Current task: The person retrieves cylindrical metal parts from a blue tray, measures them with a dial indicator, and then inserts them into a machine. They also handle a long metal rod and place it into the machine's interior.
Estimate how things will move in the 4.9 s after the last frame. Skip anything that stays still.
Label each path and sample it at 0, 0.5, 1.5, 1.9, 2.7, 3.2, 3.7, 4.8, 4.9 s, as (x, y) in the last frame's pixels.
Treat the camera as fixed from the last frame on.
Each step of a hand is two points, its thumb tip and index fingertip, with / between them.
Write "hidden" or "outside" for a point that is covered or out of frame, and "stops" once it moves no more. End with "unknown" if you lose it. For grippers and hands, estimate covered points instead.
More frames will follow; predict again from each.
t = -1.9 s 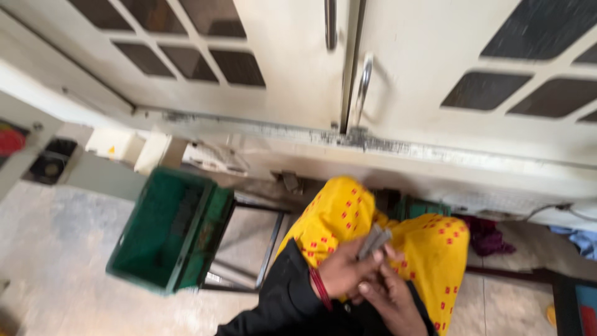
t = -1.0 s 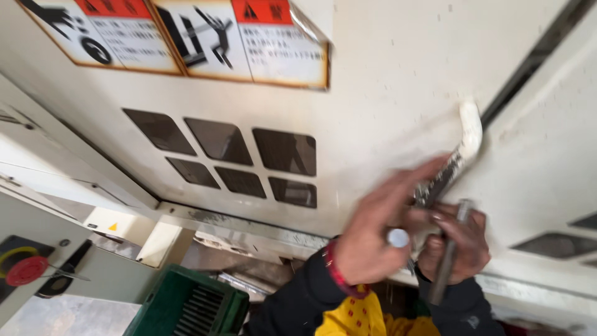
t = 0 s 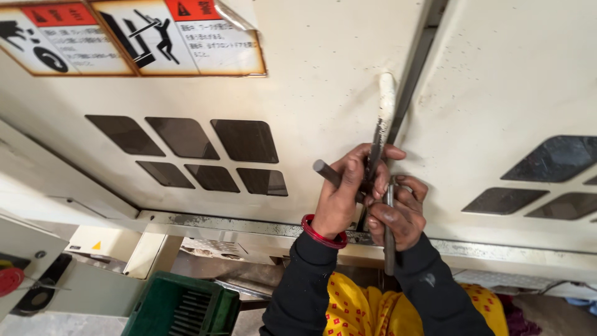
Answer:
steel rod with machined tip: (341, 183) (332, 191) (331, 200) (338, 203) (344, 211) (367, 196) (359, 204) (350, 199) (351, 199)
steel rod with machined tip: (389, 230) (386, 228) (383, 234) (383, 232) (381, 235) (379, 242) (376, 242) (398, 227) (400, 227)
cream sliding door with warning labels: (240, 121) (234, 125) (223, 128) (229, 127) (233, 124) (233, 123) (230, 124) (224, 120) (222, 120)
cream sliding door with windows: (522, 135) (524, 138) (517, 142) (517, 142) stops
left hand: (350, 161)/(396, 156) (324, 169)/(383, 152) (351, 180)/(372, 148) (361, 184)/(376, 147) (377, 190)/(378, 148) (395, 179)/(388, 159) (387, 185)/(385, 161) (381, 179)/(382, 161) (381, 180)/(381, 163)
right hand: (367, 212)/(372, 211) (364, 215)/(370, 217) (360, 218)/(368, 223) (359, 213)/(368, 221) (362, 225)/(368, 213) (354, 216)/(368, 215) (354, 213)/(363, 215) (387, 225)/(389, 188) (384, 229)/(387, 194)

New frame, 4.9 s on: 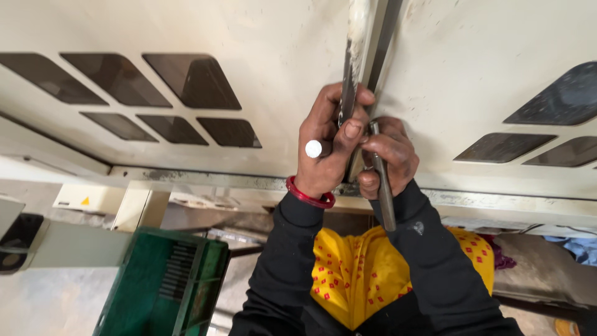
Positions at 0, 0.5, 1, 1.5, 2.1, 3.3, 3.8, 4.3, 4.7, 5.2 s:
steel rod with machined tip: (326, 147) (319, 148) (331, 142) (329, 144) (330, 145) (329, 147) (328, 145) (324, 141) (320, 141) (304, 142)
cream sliding door with warning labels: (178, 56) (180, 55) (183, 56) (186, 66) (181, 55) (181, 54) (180, 53) (181, 53) (181, 54) (170, 55)
cream sliding door with windows: (527, 77) (516, 82) (507, 84) (488, 92) (495, 89) (497, 88) (498, 86) (508, 81) (515, 79) (513, 80)
left hand: (360, 123)/(363, 102) (342, 122)/(365, 98) (258, 106)/(319, 27) (274, 136)/(333, 46) (277, 135)/(330, 54) (280, 135)/(331, 49) (283, 131)/(333, 48) (284, 121)/(337, 40) (281, 120)/(332, 41) (257, 127)/(301, 45)
right hand: (364, 179)/(370, 141) (364, 173)/(369, 142) (361, 166)/(360, 154) (355, 163)/(354, 152) (351, 162)/(351, 153) (351, 164)/(350, 154) (350, 165)/(348, 152) (349, 163)/(347, 151) (347, 161)/(349, 152) (350, 159)/(354, 151)

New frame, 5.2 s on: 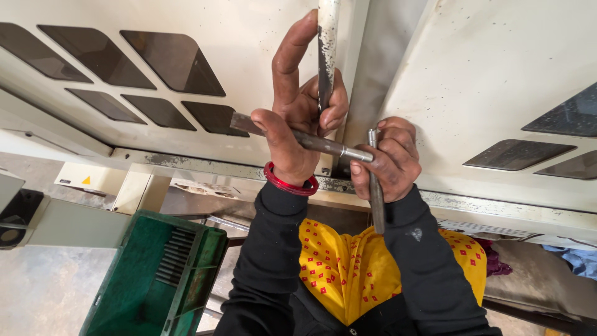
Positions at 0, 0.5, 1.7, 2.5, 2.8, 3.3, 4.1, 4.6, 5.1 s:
cream sliding door with warning labels: (158, 35) (148, 32) (147, 39) (142, 27) stops
cream sliding door with windows: (536, 84) (533, 85) (516, 89) (518, 85) (513, 88) (516, 88) (523, 87) stops
left hand: (251, 120)/(306, 32) (245, 124)/(291, 41) (247, 122)/(294, 35) (247, 125)/(304, 34) (255, 132)/(304, 38) (263, 134)/(300, 38) (262, 134)/(298, 41) (264, 134)/(295, 37) (265, 134)/(295, 33)

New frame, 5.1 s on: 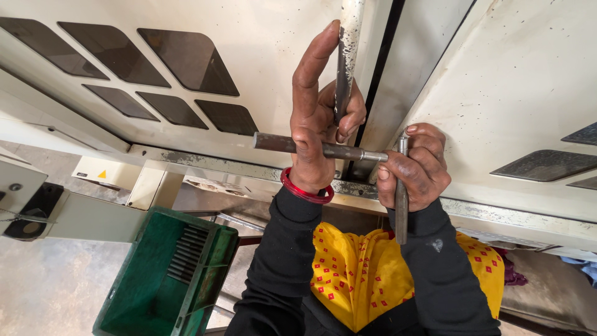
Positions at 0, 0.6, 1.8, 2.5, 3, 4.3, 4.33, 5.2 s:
left hand: (293, 142)/(322, 37) (293, 142)/(319, 42) (292, 147)/(316, 41) (292, 143)/(314, 43) (291, 142)/(315, 42) (290, 148)/(312, 39) stops

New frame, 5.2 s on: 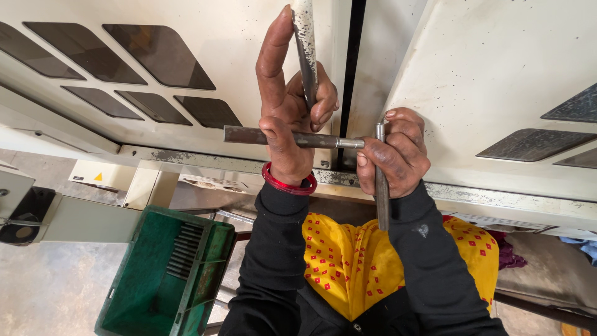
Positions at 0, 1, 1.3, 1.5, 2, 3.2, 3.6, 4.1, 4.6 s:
steel rod with machined tip: (382, 176) (380, 177) (383, 177) (383, 177) (381, 177) (390, 176) (393, 177) stops
cream sliding door with warning labels: (138, 26) (143, 29) (144, 29) (144, 28) (143, 29) (149, 28) stops
right hand: (362, 151)/(364, 146) (360, 151)/(363, 146) (363, 151)/(365, 146) (364, 151)/(365, 147) (362, 151)/(364, 147) (369, 150)/(365, 143) (371, 150)/(368, 143) stops

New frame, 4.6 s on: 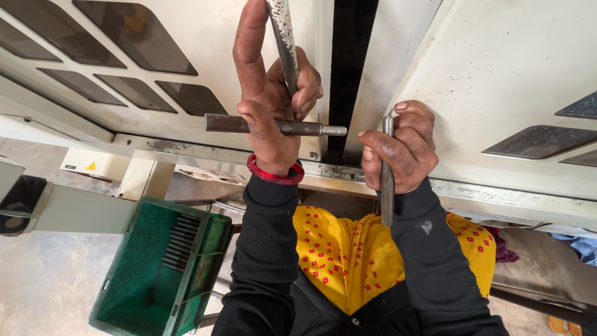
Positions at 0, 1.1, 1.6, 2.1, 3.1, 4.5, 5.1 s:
steel rod with machined tip: (276, 127) (273, 127) (272, 127) (274, 127) (268, 122) (146, 103) (273, 113)
steel rod with machined tip: (387, 172) (385, 171) (384, 171) (384, 171) (384, 169) outside (391, 177)
cream sliding door with warning labels: (111, 6) (106, 6) (106, 6) (108, 7) (110, 7) (154, 111) (88, 74)
cream sliding door with windows: (560, 73) (558, 71) (556, 70) (555, 72) (555, 71) outside hidden
left hand: (238, 120)/(259, 18) (238, 121)/(255, 17) (239, 122)/(254, 18) (241, 120)/(258, 18) (247, 110)/(262, 6) (110, 76)/(122, 86) (274, 100)/(269, 93)
right hand: (365, 143)/(362, 134) (364, 143)/(361, 135) (362, 143)/(359, 135) (363, 143)/(360, 135) (365, 140)/(361, 134) outside (386, 176)/(382, 163)

